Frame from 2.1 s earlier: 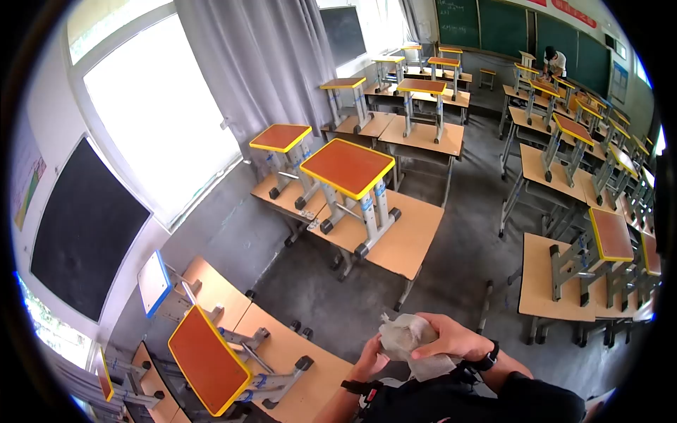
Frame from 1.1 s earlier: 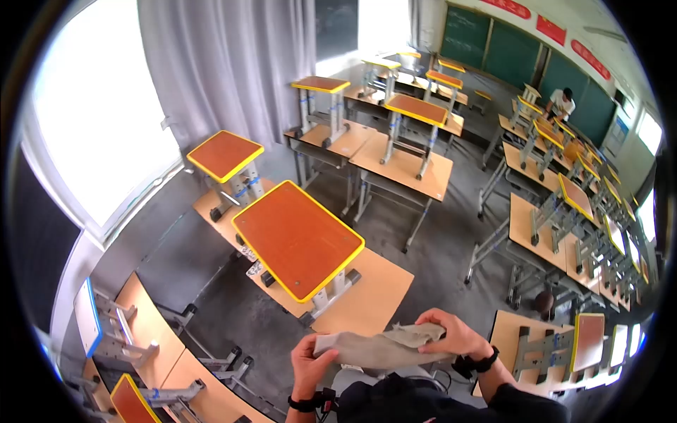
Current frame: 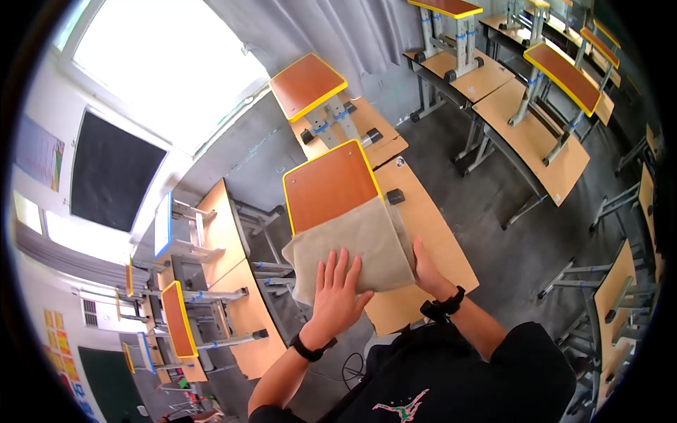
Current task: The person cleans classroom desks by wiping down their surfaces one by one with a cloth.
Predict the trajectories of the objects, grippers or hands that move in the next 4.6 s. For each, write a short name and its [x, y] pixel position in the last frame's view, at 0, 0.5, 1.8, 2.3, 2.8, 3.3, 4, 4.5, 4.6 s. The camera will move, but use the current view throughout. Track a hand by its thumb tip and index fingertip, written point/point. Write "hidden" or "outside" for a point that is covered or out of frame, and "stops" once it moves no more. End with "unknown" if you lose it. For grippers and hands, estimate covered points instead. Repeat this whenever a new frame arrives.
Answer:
beige cleaning cloth: [351, 252] [344, 213] [354, 264] [321, 232] [314, 179] [349, 187] [375, 263] [342, 262] [336, 260]
left hand: [369, 285]/[356, 252] [364, 230]/[348, 195] [365, 289]/[357, 253] [319, 243]/[303, 214] [315, 174]/[298, 156] [386, 183]/[370, 153] [404, 291]/[393, 248] [341, 282]/[314, 254] [330, 275]/[306, 249]
right hand: [416, 231]/[389, 233] [389, 250]/[376, 252] [378, 256]/[370, 247] [376, 260]/[372, 250] [373, 259]/[369, 249] [370, 262]/[368, 249] [366, 269]/[363, 253] [372, 263]/[369, 248] [374, 262]/[371, 249]

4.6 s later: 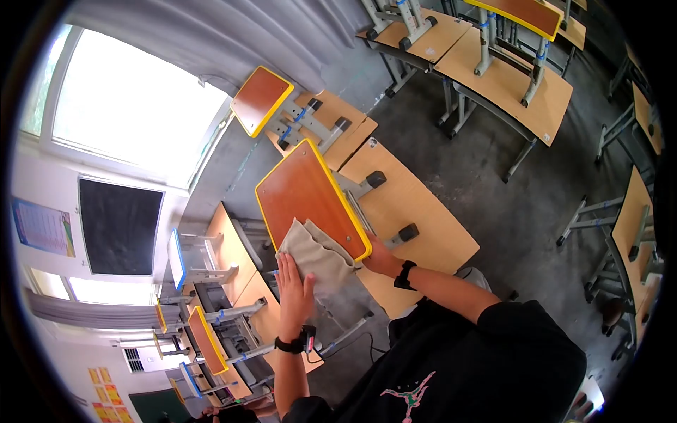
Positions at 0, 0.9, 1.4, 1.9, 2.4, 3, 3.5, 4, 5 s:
beige cleaning cloth: [315, 257] [283, 207] [279, 199] [284, 193] [285, 222] hidden hidden [373, 335] [380, 351]
left hand: [311, 273]/[286, 253] [282, 207]/[262, 197] [279, 197]/[259, 188] [278, 190]/[259, 183] [279, 225]/[272, 221] [373, 338]/[369, 344] unknown
right hand: [356, 250]/[349, 239] [355, 252]/[345, 236] [353, 249]/[346, 239] [353, 250]/[346, 236] [373, 230]/[369, 222] [476, 296]/[480, 296] unknown

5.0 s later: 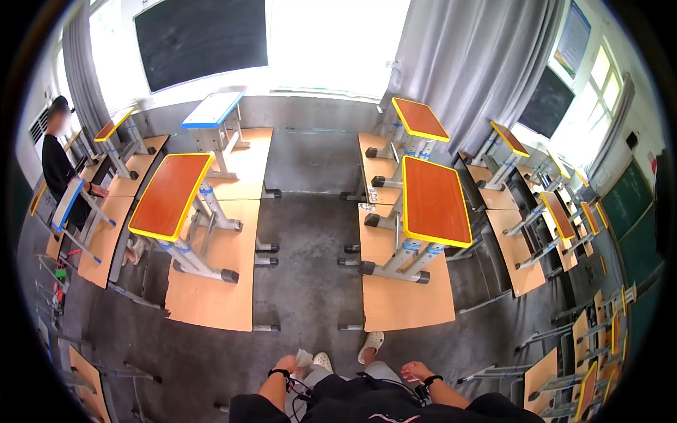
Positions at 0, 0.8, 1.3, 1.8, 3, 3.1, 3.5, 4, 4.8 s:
beige cleaning cloth: [303, 362] [301, 363] [297, 363] [293, 357] [290, 330] [292, 306] [322, 217] [346, 175] [397, 128]
left hand: [301, 372]/[299, 362] [300, 373]/[297, 364] [296, 372]/[292, 363] [291, 364]/[287, 357] [289, 341]/[287, 330] [291, 320]/[290, 307] [312, 224]/[315, 213] [338, 179]/[342, 171] [357, 131]/[364, 130]
right hand: [404, 366]/[401, 368] [402, 371]/[397, 373] [399, 375]/[395, 376] [390, 399]/[393, 402] [370, 370]/[375, 372] [364, 354]/[367, 358] [324, 241]/[329, 230] [343, 189]/[349, 181] [404, 129]/[411, 130]

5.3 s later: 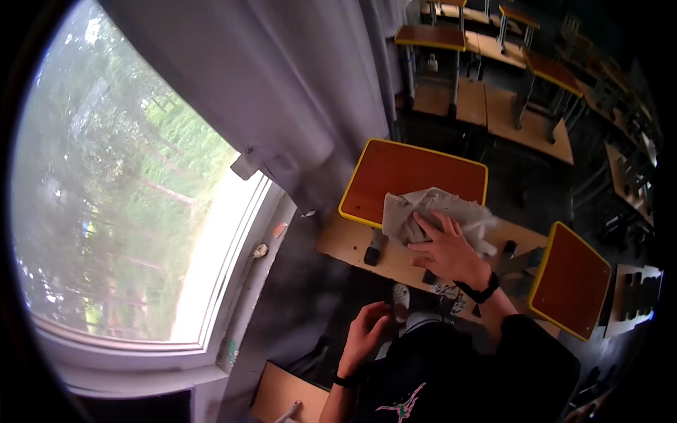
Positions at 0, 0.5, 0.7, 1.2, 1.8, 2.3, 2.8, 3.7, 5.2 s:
beige cleaning cloth: [436, 220] [436, 213] [443, 213] [446, 192] [436, 177] [385, 187] [421, 219] [417, 175] [466, 225]
left hand: [387, 318]/[385, 304] [351, 232]/[344, 226] [344, 208]/[339, 201] [339, 199]/[349, 190] [340, 202]/[349, 192] [341, 209]/[355, 208] [338, 218]/[353, 198] [353, 216]/[355, 203] [358, 214]/[354, 200]
right hand: [415, 260]/[416, 246] [442, 233]/[442, 213] [444, 233]/[447, 210] [446, 208]/[453, 182] [424, 187]/[432, 161] [362, 213]/[366, 182] [402, 248]/[400, 218] [412, 187]/[410, 160] [473, 240]/[477, 215]

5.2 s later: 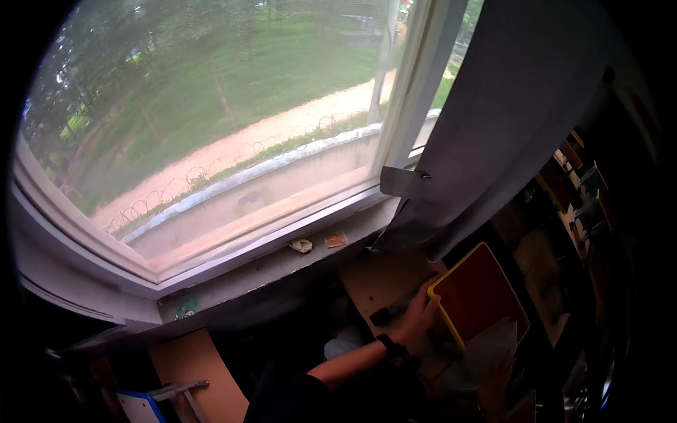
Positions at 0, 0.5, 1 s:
beige cleaning cloth: [489, 354] [502, 311] [475, 288]
right hand: [486, 369]/[500, 353] [495, 314]/[513, 299] [449, 291]/[463, 262]

